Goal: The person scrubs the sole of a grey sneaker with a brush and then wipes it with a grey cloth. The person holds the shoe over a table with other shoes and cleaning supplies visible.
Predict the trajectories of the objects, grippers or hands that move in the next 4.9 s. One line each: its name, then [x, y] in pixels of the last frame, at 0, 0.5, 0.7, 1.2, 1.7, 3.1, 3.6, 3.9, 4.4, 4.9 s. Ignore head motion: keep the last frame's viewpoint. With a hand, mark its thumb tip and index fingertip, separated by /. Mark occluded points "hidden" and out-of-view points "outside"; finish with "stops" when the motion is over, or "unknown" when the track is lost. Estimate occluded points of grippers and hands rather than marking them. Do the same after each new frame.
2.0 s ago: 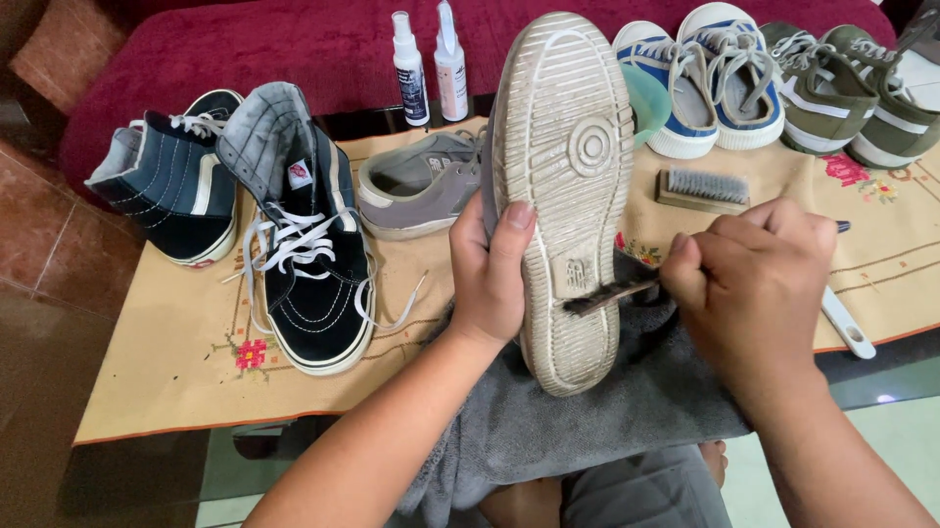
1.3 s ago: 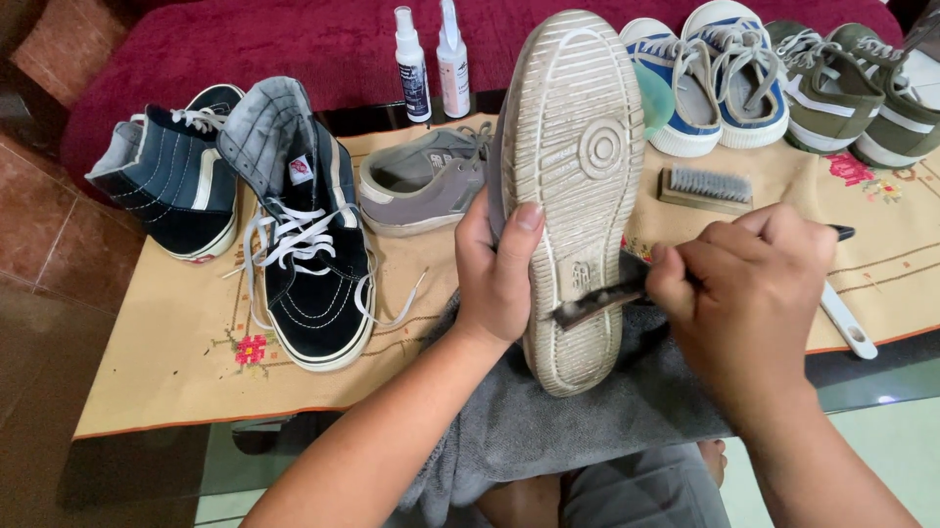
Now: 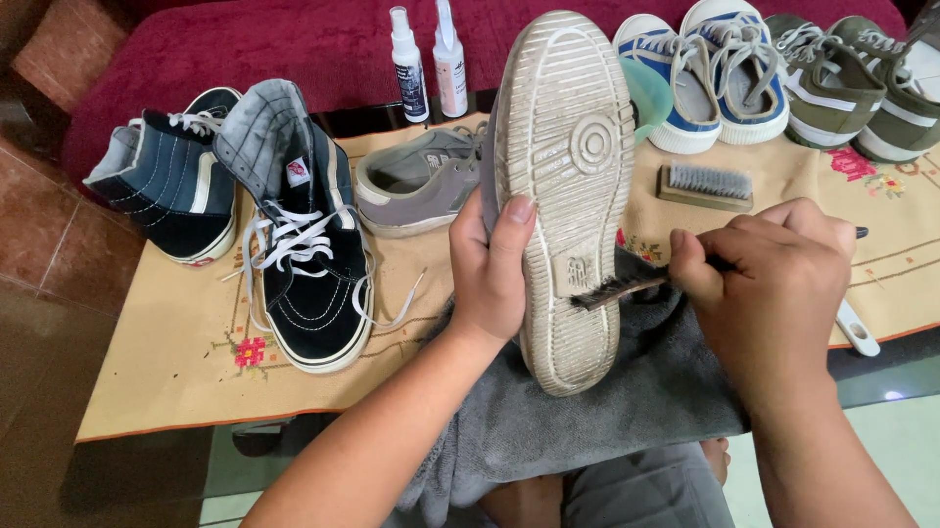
long black-handled brush: [715, 265] [710, 271] [704, 284] [724, 277] [718, 279] [682, 282] [673, 287] [724, 270] stops
right hand: [678, 232]/[695, 268] [668, 237]/[681, 272] [657, 252]/[674, 282] [687, 246]/[702, 284] [686, 247]/[712, 297] [644, 249]/[666, 287] [629, 253]/[642, 280] [681, 236]/[700, 269] [687, 242]/[705, 273] [685, 240]/[708, 275]

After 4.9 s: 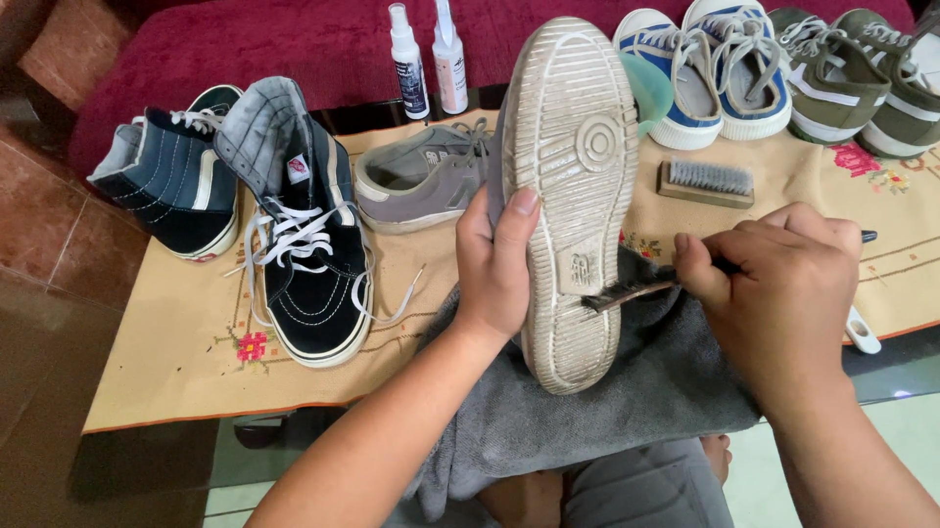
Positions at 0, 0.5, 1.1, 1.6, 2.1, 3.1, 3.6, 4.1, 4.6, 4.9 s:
long black-handled brush: [726, 268] [737, 271] [721, 286] [700, 291] [660, 310] [733, 291] [722, 287] [675, 296] [665, 299] [722, 277]
left hand: [525, 194]/[543, 181] [521, 195]/[540, 173] [517, 194]/[535, 165] [514, 195]/[534, 167] [516, 195]/[536, 172] [516, 190]/[537, 175] [511, 188]/[534, 172] [506, 187]/[530, 166] [514, 188]/[535, 174] [516, 186]/[535, 167]
right hand: [682, 236]/[705, 271] [695, 241]/[710, 268] [682, 257]/[695, 282] [649, 260]/[676, 290] [604, 278]/[625, 308] [683, 258]/[706, 286] [676, 256]/[698, 284] [614, 265]/[638, 288] [608, 268]/[634, 294] [674, 249]/[701, 265]

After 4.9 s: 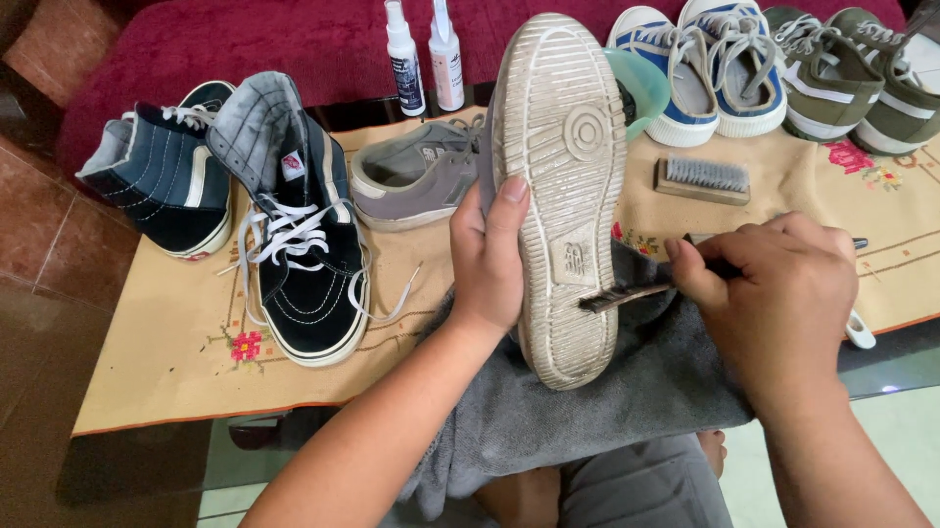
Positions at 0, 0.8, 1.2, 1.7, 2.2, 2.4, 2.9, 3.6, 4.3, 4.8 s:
grey sneaker with cream ribbed sole: [560, 197] [558, 194] [557, 195] [563, 197] [548, 189] [522, 180] [526, 177] [543, 185] stops
long black-handled brush: [720, 273] [687, 283] [718, 278] [669, 303] [697, 300] [689, 267] [614, 293] [637, 293] [723, 264] [724, 263]
left hand: [514, 183]/[533, 164] [512, 184]/[533, 171] [511, 186]/[531, 175] [515, 188]/[539, 168] [488, 174]/[529, 169] [457, 171]/[502, 148] [469, 177]/[503, 157] [492, 188]/[520, 166] stops
right hand: [671, 246]/[698, 262] [616, 312]/[673, 297] [638, 303]/[683, 281] [590, 340]/[635, 275] [695, 310]/[674, 295] [660, 276]/[650, 269] [623, 310]/[597, 231] [579, 291]/[596, 290] [693, 240]/[706, 257] [696, 233]/[705, 261]

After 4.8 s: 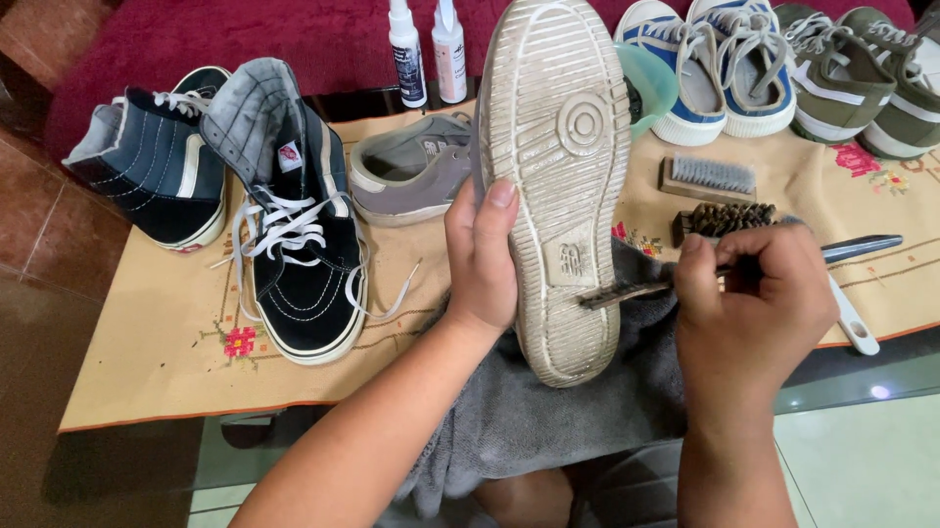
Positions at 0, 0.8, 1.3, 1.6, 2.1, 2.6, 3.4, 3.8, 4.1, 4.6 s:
grey sneaker with cream ribbed sole: [557, 186] [555, 188] [566, 188] [567, 189] [571, 189] [576, 192] [583, 193] [581, 193] [575, 192] [563, 192]
long black-handled brush: [734, 268] [686, 281] [718, 269] [689, 273] [693, 267] [698, 260] [737, 238] [772, 242] [674, 299] [655, 311]
left hand: [503, 184]/[531, 159] [502, 192]/[521, 163] [473, 184]/[530, 192] [474, 186]/[523, 199] [480, 185]/[533, 184] [487, 186]/[539, 192] [494, 184]/[543, 197] [483, 180]/[540, 186] [478, 178]/[541, 172] [471, 176]/[533, 166]
right hand: [706, 237]/[716, 267] [642, 247]/[659, 287] [677, 231]/[690, 273] [630, 234]/[654, 279] [638, 227]/[661, 275] [642, 217]/[667, 269] [706, 193]/[713, 236] [740, 199]/[751, 234] [626, 265]/[653, 303] [598, 282]/[633, 319]

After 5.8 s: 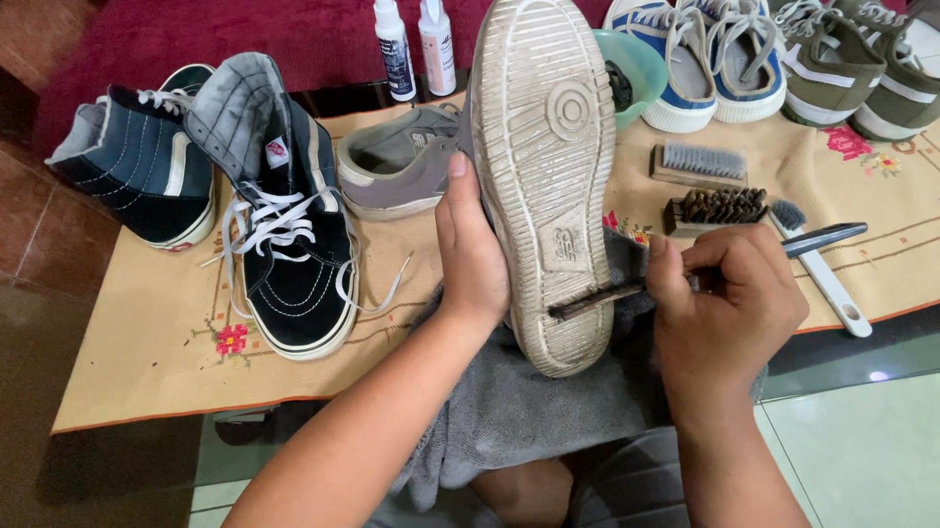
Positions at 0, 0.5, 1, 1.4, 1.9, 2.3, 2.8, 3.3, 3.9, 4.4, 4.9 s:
long black-handled brush: [705, 270] [714, 265] [695, 272] [631, 297] [647, 302] [674, 289] [701, 279] [729, 271] [710, 276] [724, 268] [744, 264]
right hand: [668, 227]/[686, 280] [680, 224]/[695, 269] [662, 231]/[680, 272] [575, 262]/[610, 301] [593, 271]/[626, 308] [632, 255]/[660, 300] [655, 240]/[678, 292] [688, 229]/[709, 285] [668, 236]/[692, 288] [684, 226]/[704, 280] [714, 219]/[727, 270]

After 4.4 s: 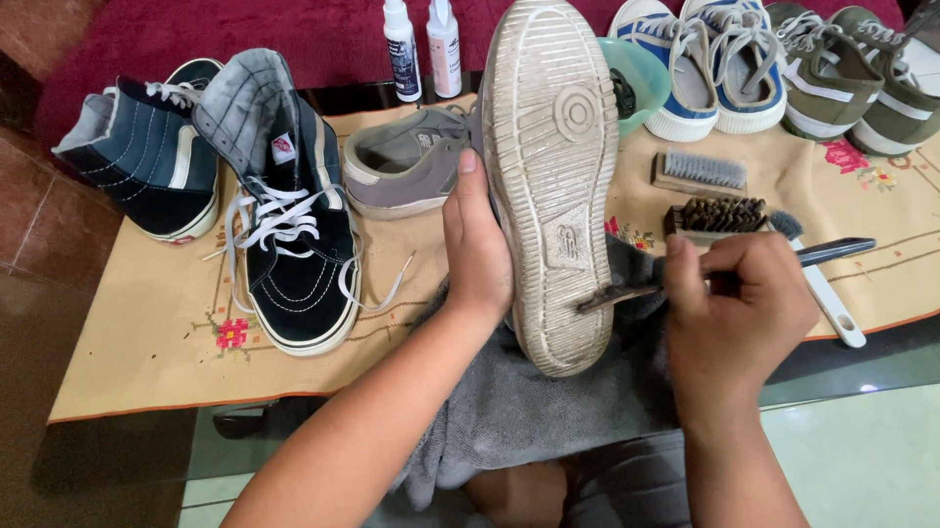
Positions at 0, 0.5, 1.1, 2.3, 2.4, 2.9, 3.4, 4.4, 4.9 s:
long black-handled brush: [723, 274] [742, 271] [743, 274] [723, 272] [695, 280] [721, 276] [684, 284] [640, 295] [660, 296]
left hand: [465, 156]/[524, 162] [464, 151]/[525, 146] [463, 154]/[519, 143] [460, 153]/[519, 158] [458, 154]/[518, 144] [459, 152]/[520, 147] [455, 152]/[511, 135] [450, 156]/[507, 143] [449, 154]/[500, 136]
right hand: [685, 232]/[703, 286] [714, 226]/[725, 277] [714, 234]/[725, 277] [690, 232]/[705, 275] [664, 241]/[677, 285] [692, 243]/[705, 283] [650, 247]/[662, 293] [591, 267]/[614, 306] [622, 266]/[641, 307]

